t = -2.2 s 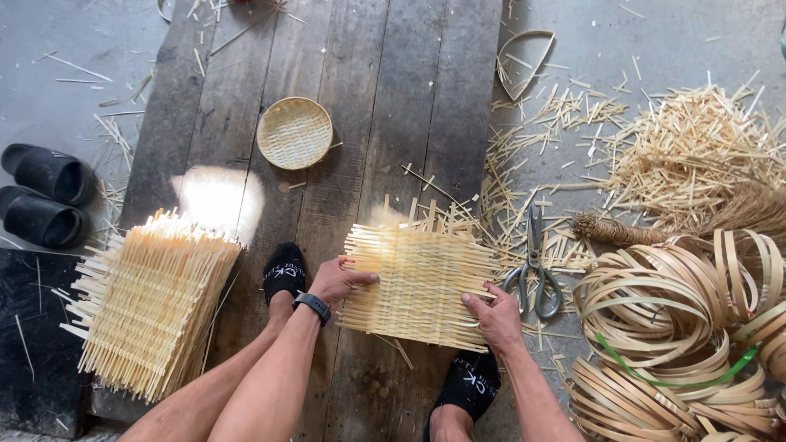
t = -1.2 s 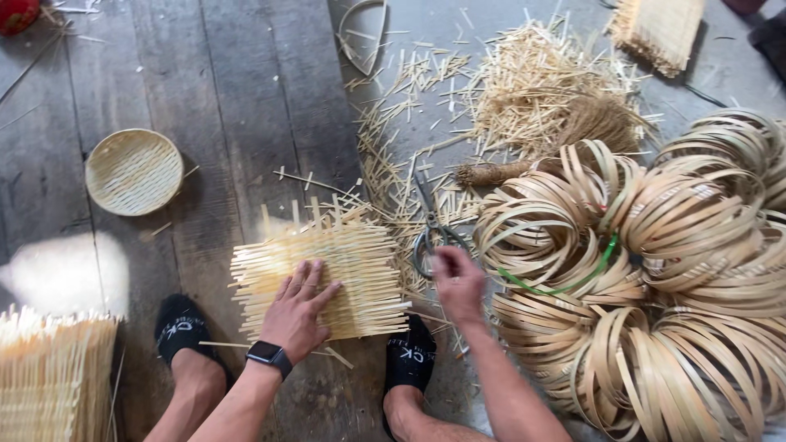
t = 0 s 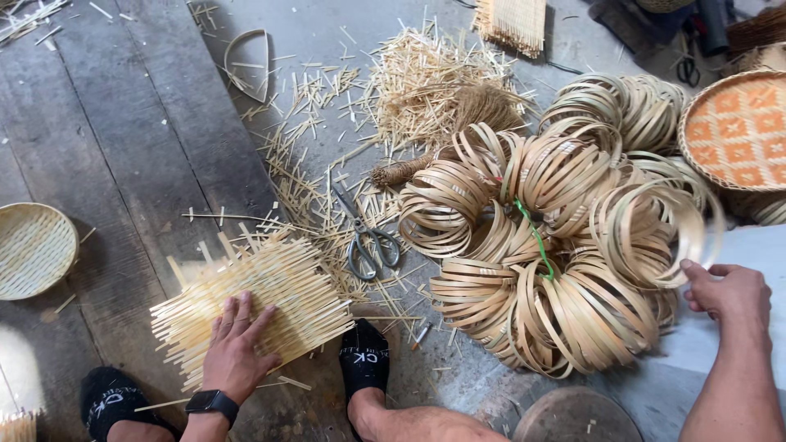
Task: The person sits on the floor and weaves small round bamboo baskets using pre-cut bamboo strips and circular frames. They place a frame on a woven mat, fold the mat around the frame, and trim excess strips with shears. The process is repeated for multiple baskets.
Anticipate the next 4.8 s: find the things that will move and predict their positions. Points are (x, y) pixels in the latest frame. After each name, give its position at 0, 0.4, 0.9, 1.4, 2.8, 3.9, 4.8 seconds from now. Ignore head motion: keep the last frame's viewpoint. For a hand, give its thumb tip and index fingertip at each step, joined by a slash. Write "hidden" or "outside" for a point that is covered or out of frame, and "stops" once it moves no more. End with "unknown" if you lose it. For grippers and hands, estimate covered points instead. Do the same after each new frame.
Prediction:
woven bamboo mat: (252, 309) (256, 306) (256, 303) (249, 328) stops
circular bamboo frame: hidden hidden (729, 203) (377, 243) (268, 350) (249, 337) (270, 318)
left hand: (278, 358)/(274, 301) (283, 355)/(277, 298) (283, 355)/(277, 299) (368, 333)/(362, 294) (164, 333)/(207, 329) (167, 322)/(189, 334) (224, 335)/(218, 333)
right hand: (687, 267)/(710, 278) (627, 291)/(650, 263) (720, 240)/(719, 245) (418, 274)/(413, 275) (267, 289)/(268, 272) (297, 292)/(291, 300) (306, 293)/(310, 285)

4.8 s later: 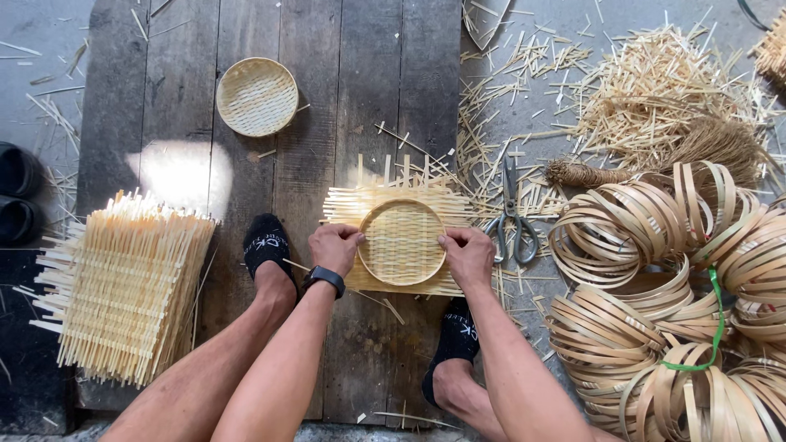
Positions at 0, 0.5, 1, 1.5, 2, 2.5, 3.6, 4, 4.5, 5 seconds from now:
woven bamboo mat: (400, 239) (400, 239) (400, 239) (400, 239) (413, 226) (395, 205) (398, 228) (398, 265) (400, 240) (419, 219)
round wooden mold with block handle: hidden hidden hidden hidden hidden hidden hidden (398, 259) (396, 249) (413, 232)
metal shears: (510, 216) (510, 216) (510, 216) (510, 216) (510, 216) (510, 216) (510, 216) (510, 216) (492, 221) (504, 234)
left hand: (361, 235)/(356, 230) (361, 233)/(357, 228) (362, 233)/(356, 227) (360, 232)/(356, 228) (412, 195)/(411, 191) (399, 189)/(401, 188) (404, 211)/(394, 196) (387, 300)/(404, 298) (419, 264)/(378, 224) (421, 259)/(422, 204)
right hand: (442, 238)/(447, 233) (441, 237)/(447, 232) (442, 239)/(449, 233) (439, 236)/(445, 232) (406, 271)/(402, 290) (413, 193)/(421, 190) (451, 172)/(429, 193) (543, 254)/(551, 256) (480, 255)/(507, 242) (485, 256)/(501, 261)

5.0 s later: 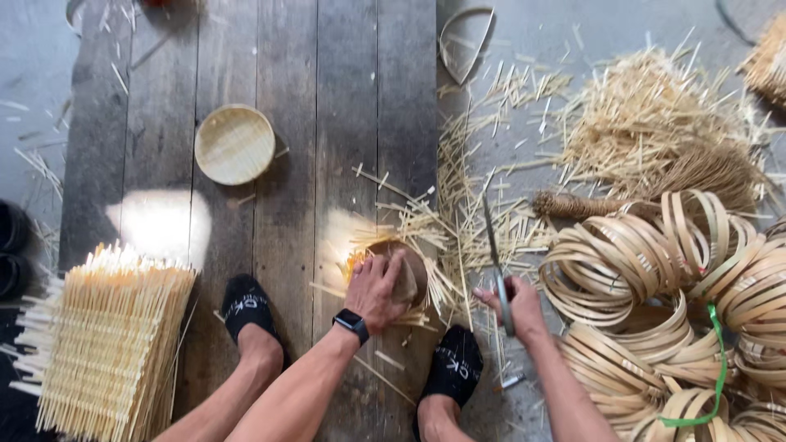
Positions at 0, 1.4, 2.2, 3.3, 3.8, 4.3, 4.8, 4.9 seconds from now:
woven bamboo mat: (387, 275) (400, 278) (401, 287) (401, 283) (394, 284) (400, 286) stops
round wooden mold with block handle: (395, 276) (408, 285) (409, 290) (409, 285) (402, 281) (410, 286) stops
metal shears: (497, 270) (464, 275) (460, 275) stops
left hand: (406, 304)/(403, 246) (418, 311)/(411, 264) (410, 317)/(420, 280) (420, 306)/(390, 259) (409, 306)/(383, 257) (410, 311)/(396, 258) (414, 309)/(392, 264) (414, 309)/(394, 264)
right hand: (479, 294)/(498, 297) (485, 282)/(490, 281) (478, 287)/(484, 278) (470, 288)/(486, 284) (476, 309)/(478, 301) (482, 291)/(487, 285) (471, 295)/(489, 288) (474, 294)/(490, 299)

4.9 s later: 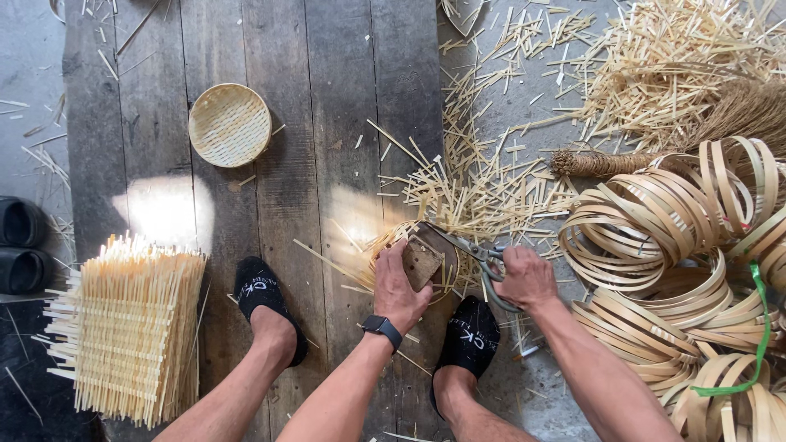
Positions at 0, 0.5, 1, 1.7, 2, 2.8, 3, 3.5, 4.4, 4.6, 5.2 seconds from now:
woven bamboo mat: (411, 260) (413, 261) (408, 254) (394, 254) (394, 254) (394, 254) hidden hidden hidden hidden hidden
circular bamboo frame: hidden hidden hidden (394, 258) (394, 258) (394, 258) (394, 258) (394, 258) (407, 256) (409, 265) (421, 275)
round wooden mold with block handle: (420, 260) (424, 265) (418, 258) (393, 257) (393, 257) (393, 257) (393, 257) (393, 257) (410, 259) (410, 265) (422, 282)
metal shears: (476, 252) (471, 247) (469, 246) (483, 248) (485, 253) (464, 241) (479, 255) (475, 238) (508, 222) (525, 216) (520, 221)
left hand: (428, 285)/(403, 240) (419, 294)/(417, 242) (442, 276)/(394, 227) (498, 371)/(527, 364) (450, 286)/(456, 248) (493, 416)/(518, 391) (489, 407)/(516, 383) (434, 288)/(413, 232) (427, 284)/(407, 237) (421, 264)/(389, 244) (422, 237)/(417, 233)
right hand: (493, 264)/(510, 268) (486, 268)/(506, 248) (482, 264)/(511, 253) (501, 256)/(509, 257) (503, 271)/(516, 256) (474, 270)/(496, 247) (499, 257)/(505, 256) (483, 255)/(506, 251) (507, 239)/(521, 238) (498, 247)/(530, 245) (450, 260)/(453, 258)

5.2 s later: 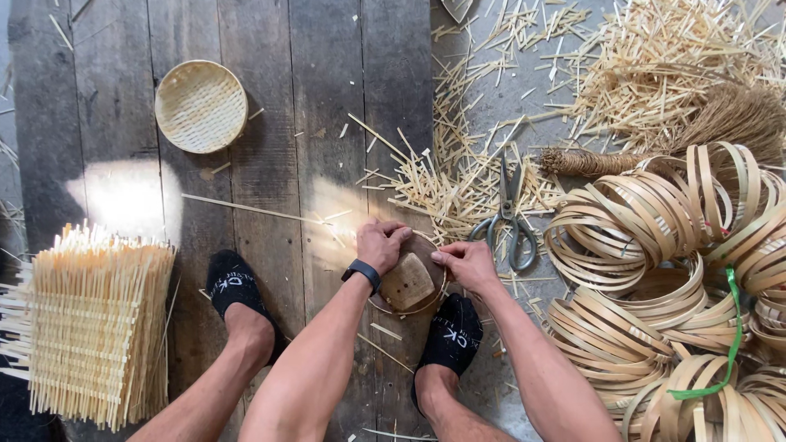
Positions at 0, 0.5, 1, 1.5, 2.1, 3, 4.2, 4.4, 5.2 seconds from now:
woven bamboo mat: hidden hidden hidden hidden (399, 259) (304, 175) (203, 125) stops
circular bamboo frame: (407, 271) (406, 278) (409, 276) (401, 273) (395, 260) (304, 175) (203, 125) stops
round wooden mold with block handle: (407, 279) (407, 282) (408, 276) (402, 274) (416, 272) (449, 322) (445, 325) (407, 294) (361, 268)
left hand: (408, 233)/(403, 228) (374, 264)/(371, 261) (370, 273)/(374, 279) (381, 289)/(387, 285) (371, 256)/(380, 242) (302, 232)/(308, 217) (226, 178)/(216, 154) (377, 270)/(386, 273) (159, 201)/(141, 191)
right hand: (436, 256)/(439, 254) (441, 278)/(442, 275) (444, 284)/(439, 285) (434, 284)/(432, 290) (424, 288)/(433, 263) (474, 330)/(473, 302) (475, 297)/(462, 285) (458, 287)/(441, 275) (421, 278)/(423, 273)

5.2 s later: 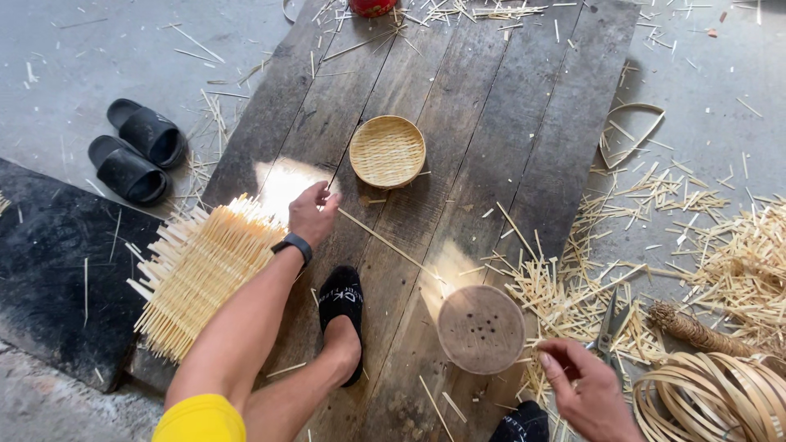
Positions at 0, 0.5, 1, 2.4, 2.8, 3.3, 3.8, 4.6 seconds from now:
woven bamboo mat: (206, 276) (206, 276) (206, 276) (223, 262) (246, 264) (228, 263) (494, 330) (483, 317)
left hand: (339, 195)/(325, 181) (359, 147)/(348, 137) (358, 145)/(352, 133) (231, 285)/(229, 293) (275, 339)/(241, 291) (183, 275)/(187, 269) (445, 378)/(473, 360) (440, 301)/(434, 287)
right hand: (544, 362)/(542, 358) (425, 144)/(437, 139) (427, 148)/(434, 142) (561, 423)/(557, 415) (536, 425)/(531, 416) (539, 424)/(532, 416) (556, 346)/(540, 335) (522, 341)/(526, 331)

